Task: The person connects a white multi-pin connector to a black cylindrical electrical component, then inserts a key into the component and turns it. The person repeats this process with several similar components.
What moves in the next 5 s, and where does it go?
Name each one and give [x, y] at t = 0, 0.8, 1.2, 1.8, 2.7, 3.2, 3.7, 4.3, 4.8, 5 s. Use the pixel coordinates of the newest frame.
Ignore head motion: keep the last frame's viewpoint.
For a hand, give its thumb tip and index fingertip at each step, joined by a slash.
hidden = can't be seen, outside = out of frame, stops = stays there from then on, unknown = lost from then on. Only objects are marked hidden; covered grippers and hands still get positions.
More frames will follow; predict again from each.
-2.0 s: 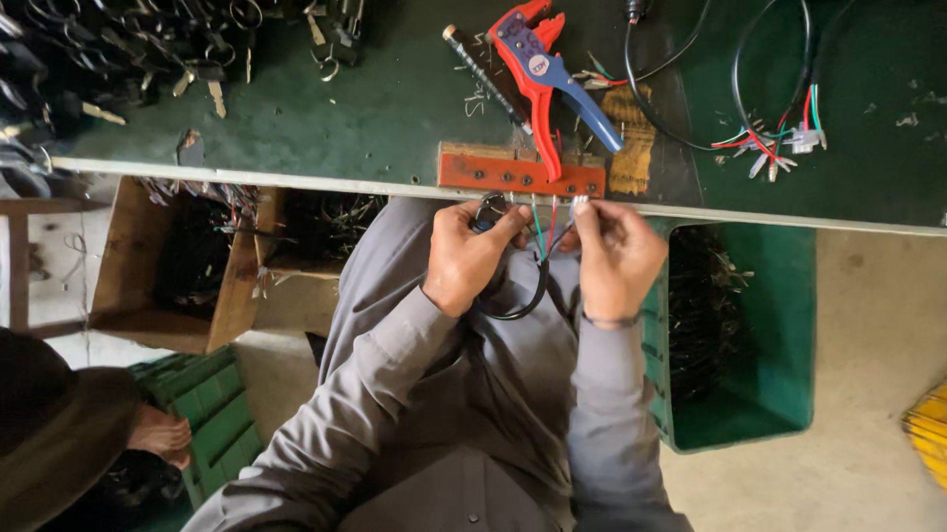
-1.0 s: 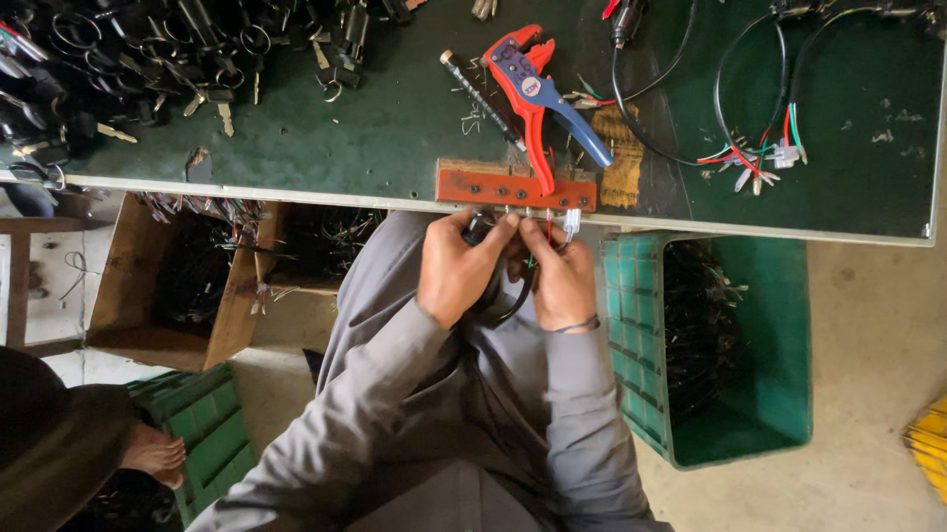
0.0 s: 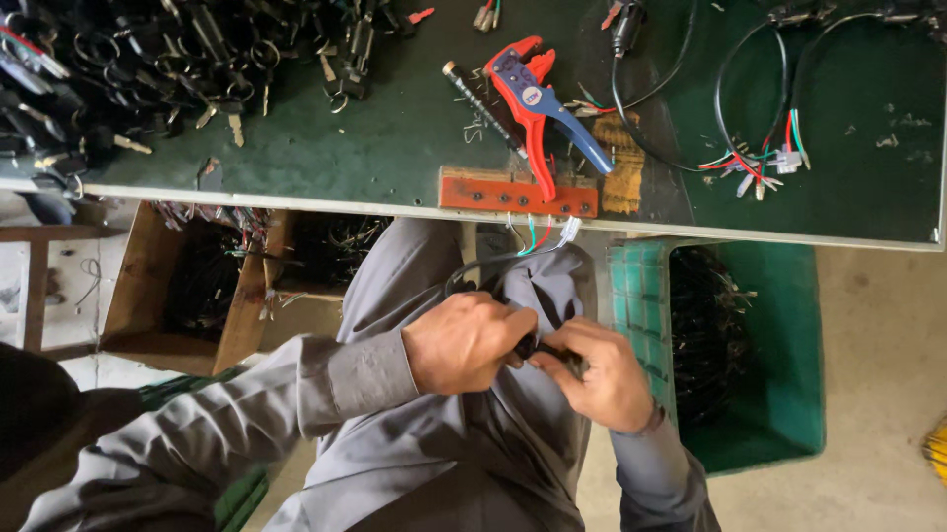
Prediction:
black ignition switch with cable and white connector: [518, 346] [511, 311] [513, 322] [506, 321] [499, 323] [492, 304] [510, 321] [500, 415] [265, 316] hidden
black-headed keys on a ring: [559, 356] [607, 318] [550, 327] [595, 366] [574, 372] [592, 418] [576, 377] [519, 425] [289, 310] hidden
left hand: [501, 355]/[512, 336] [514, 335]/[527, 300] [507, 344]/[530, 312] [493, 337]/[516, 308] [483, 337]/[510, 313] [478, 318]/[498, 291] [492, 339]/[525, 315] [500, 461]/[482, 386] [272, 327]/[260, 299] [216, 305]/[192, 290]
right hand: [536, 364]/[546, 351] [600, 326]/[619, 303] [549, 342]/[561, 317] [561, 351]/[586, 329] [547, 359]/[564, 345] [581, 402]/[610, 383] [552, 354]/[566, 346] [484, 365]/[477, 348] [547, 347]/[545, 328] [562, 350]/[560, 333]

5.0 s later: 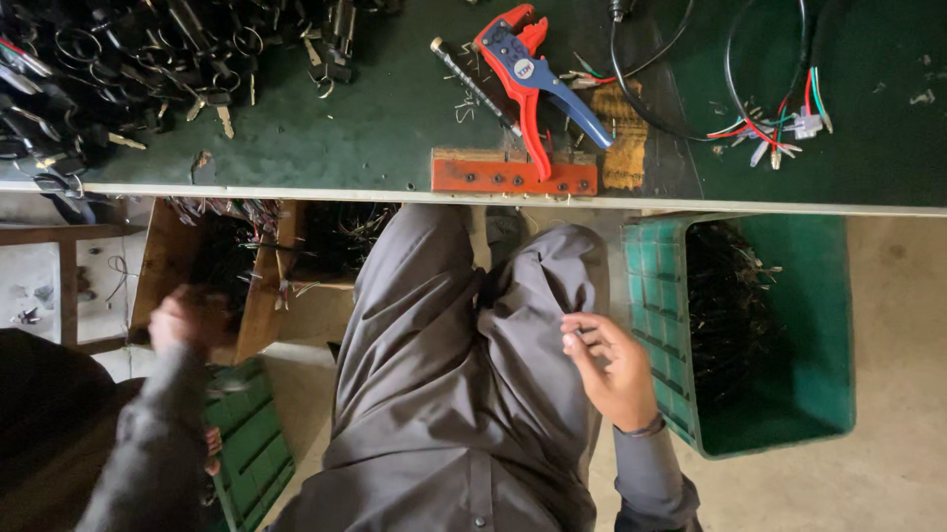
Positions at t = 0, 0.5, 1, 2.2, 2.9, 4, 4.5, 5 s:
black ignition switch with cable and white connector: hidden hidden [524, 354] [481, 288] [463, 244] [486, 240] stops
left hand: [227, 300]/[205, 286] [341, 96]/[321, 80] [480, 379]/[510, 338] [528, 290]/[524, 271] [504, 237]/[505, 232] [521, 227]/[526, 238] [518, 226]/[524, 234] [521, 219]/[525, 232]
right hand: [568, 340]/[566, 322] [540, 332]/[534, 319] [683, 311]/[646, 277] [541, 303]/[541, 292] [534, 237]/[541, 248] [544, 224]/[549, 232] [542, 215]/[547, 219] [560, 220]/[566, 220]

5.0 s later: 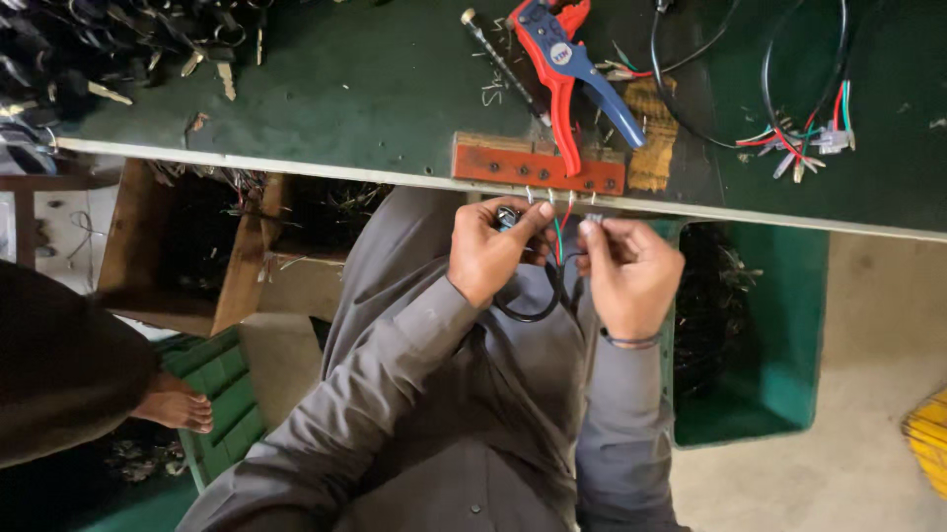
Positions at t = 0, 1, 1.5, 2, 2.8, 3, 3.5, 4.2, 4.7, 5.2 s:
black ignition switch with cable and white connector: [507, 219] [503, 214] [550, 322] [537, 327] [544, 335] [551, 329] [557, 350] [601, 398] [557, 320] [579, 338]
black-headed keys on a ring: hidden hidden [575, 356] [558, 330] [557, 335] [554, 345] [568, 370] [681, 461] [781, 455] [624, 372]
left hand: [546, 206]/[547, 219] [542, 191]/[542, 207] [554, 358]/[579, 309] [534, 350]/[558, 319] [526, 347]/[552, 316] [536, 348]/[567, 299] [539, 367]/[572, 327] [586, 408]/[595, 392] [552, 339]/[572, 308] [549, 350]/[583, 318]
right hand: [589, 211]/[594, 211] [554, 204]/[543, 208] [546, 198]/[535, 207] [567, 348]/[556, 338] [558, 351]/[575, 320] [556, 355]/[567, 323] [565, 379]/[580, 362] [685, 473]/[689, 450] [745, 426]/[741, 412] [619, 367]/[631, 354]

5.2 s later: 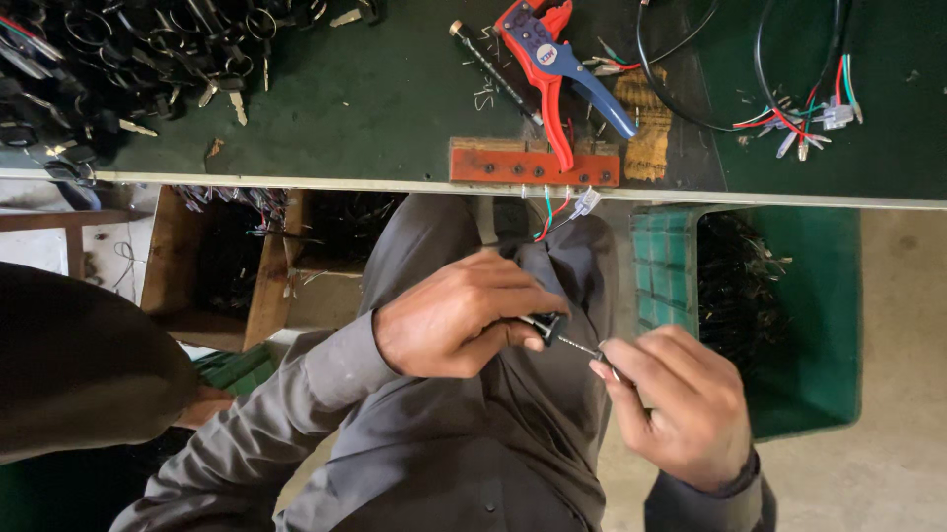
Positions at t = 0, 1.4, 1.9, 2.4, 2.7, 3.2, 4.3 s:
black ignition switch with cable and white connector: [539, 322] [769, 276] [774, 72] stops
black ignition switch with cable and white connector: hidden hidden hidden [516, 49] [529, 352] [499, 285] [499, 278]
left hand: [535, 344]/[565, 311] [498, 305]/[517, 276] unknown
right hand: [606, 359]/[615, 345] [842, 321]/[825, 331] [586, 270]/[582, 265] [619, 318]/[623, 319] [779, 316]/[727, 292] [551, 309]/[522, 308] [584, 307]/[581, 296]

